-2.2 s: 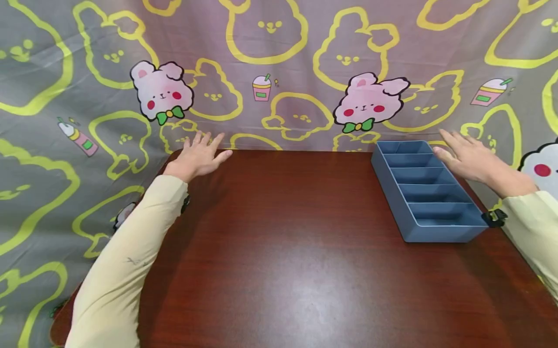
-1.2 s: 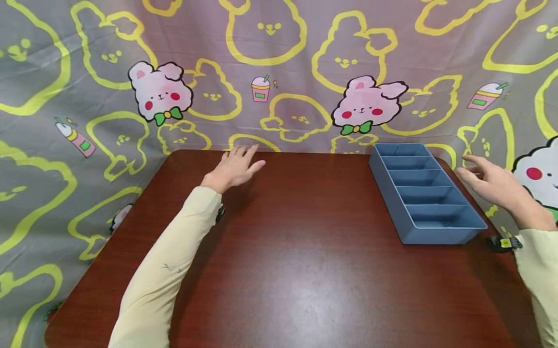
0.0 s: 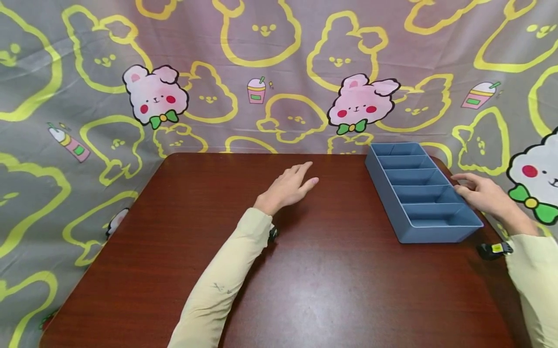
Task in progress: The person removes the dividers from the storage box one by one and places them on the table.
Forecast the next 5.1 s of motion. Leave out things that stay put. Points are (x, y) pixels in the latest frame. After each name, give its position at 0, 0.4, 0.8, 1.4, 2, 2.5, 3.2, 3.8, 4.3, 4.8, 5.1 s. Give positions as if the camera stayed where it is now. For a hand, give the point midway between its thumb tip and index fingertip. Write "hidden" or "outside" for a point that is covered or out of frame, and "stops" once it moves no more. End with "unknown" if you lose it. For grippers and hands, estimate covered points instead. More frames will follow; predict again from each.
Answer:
blue storage box: (419, 193) (419, 193) (419, 193) (414, 190) (407, 189) (406, 189) (399, 188) (393, 190) (384, 191) (380, 193) (376, 195)
blue plastic divider: (404, 161) (404, 161) (404, 161) (401, 159) (397, 159) (397, 158) (394, 158) (390, 158) (387, 161) (386, 162) (384, 164)
left hand: (314, 170) (336, 176) (360, 184) (383, 195) (387, 197) (384, 202) (372, 199) (363, 198) (351, 201) (344, 199) (338, 196)
right hand: (454, 182) (452, 184) (452, 183) (447, 184) (438, 183) (437, 182) (430, 179) (423, 176) (421, 172) (418, 166) (417, 162)

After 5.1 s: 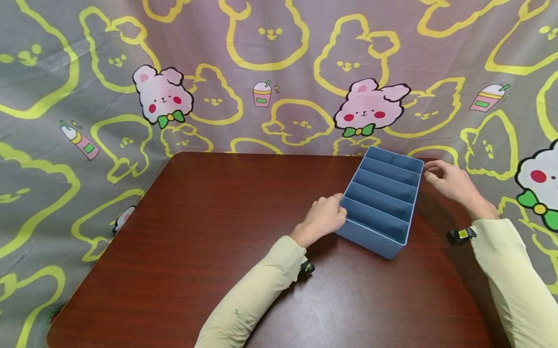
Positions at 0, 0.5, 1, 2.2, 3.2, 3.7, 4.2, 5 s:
blue storage box: (382, 201) (375, 202) (368, 204) (352, 205) (345, 201) (342, 199) (337, 196) (331, 193)
blue plastic divider: (391, 170) (388, 171) (386, 174) (377, 182) (371, 182) (369, 182) (365, 179) (360, 179)
left hand: (342, 202) (334, 202) (326, 203) (305, 194) (294, 184) (288, 181) (282, 178) (277, 178)
right hand: (426, 169) (423, 168) (419, 166) (399, 173) (396, 175) (395, 175) (391, 174) (386, 174)

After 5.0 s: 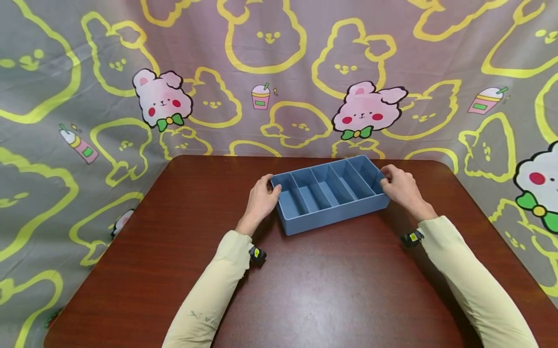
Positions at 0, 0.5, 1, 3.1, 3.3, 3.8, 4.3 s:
blue storage box: (330, 195) (324, 192) (320, 190) (306, 183) stops
blue plastic divider: (358, 181) (354, 179) (350, 178) (335, 177) stops
left hand: (276, 180) (272, 179) (267, 181) (254, 170) stops
right hand: (384, 176) (380, 175) (375, 174) (359, 179) (359, 179) (357, 179) (359, 173)

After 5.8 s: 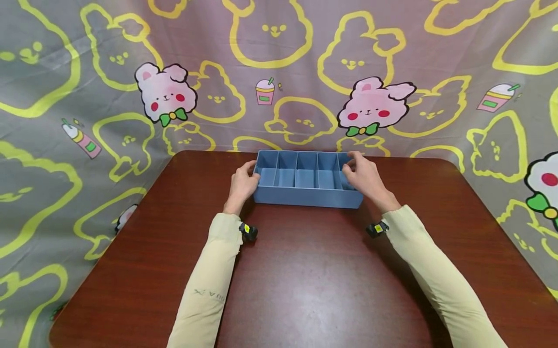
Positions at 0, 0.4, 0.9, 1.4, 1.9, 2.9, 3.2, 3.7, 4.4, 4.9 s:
right hand: (346, 160) (345, 162) (339, 164) (339, 164) (339, 167) (339, 171) (340, 171) (340, 169) (340, 166) (342, 163)

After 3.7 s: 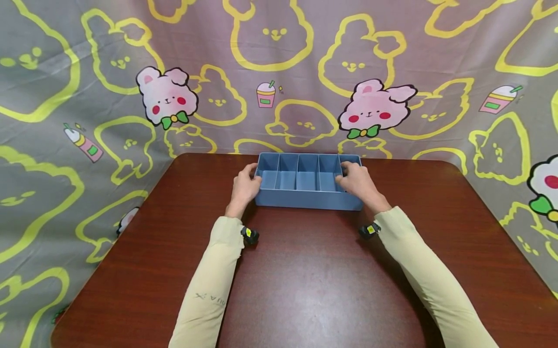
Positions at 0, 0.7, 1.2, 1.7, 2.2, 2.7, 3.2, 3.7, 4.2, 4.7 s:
blue plastic divider: (340, 175) (341, 172) (342, 170) (343, 168) (343, 166) (343, 166) (344, 165) (347, 162) (352, 159) (354, 159)
right hand: (341, 170) (341, 167) (343, 164) (343, 161) (344, 159) (345, 158) (345, 156) (351, 152) (359, 150) (363, 150)

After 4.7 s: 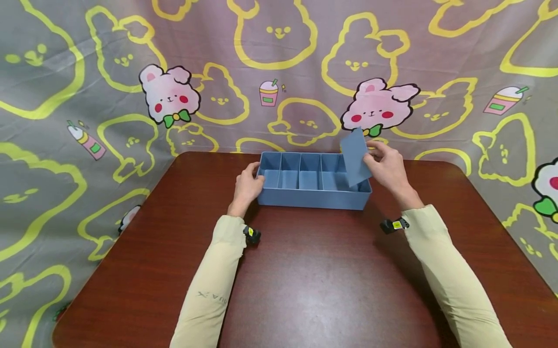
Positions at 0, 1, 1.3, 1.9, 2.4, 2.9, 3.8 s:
blue plastic divider: (357, 158) (379, 159) (384, 160) (396, 166) (407, 173) (415, 180) (419, 192)
right hand: (366, 148) (392, 152) (398, 155) (411, 160) (422, 168) (428, 175) (430, 185)

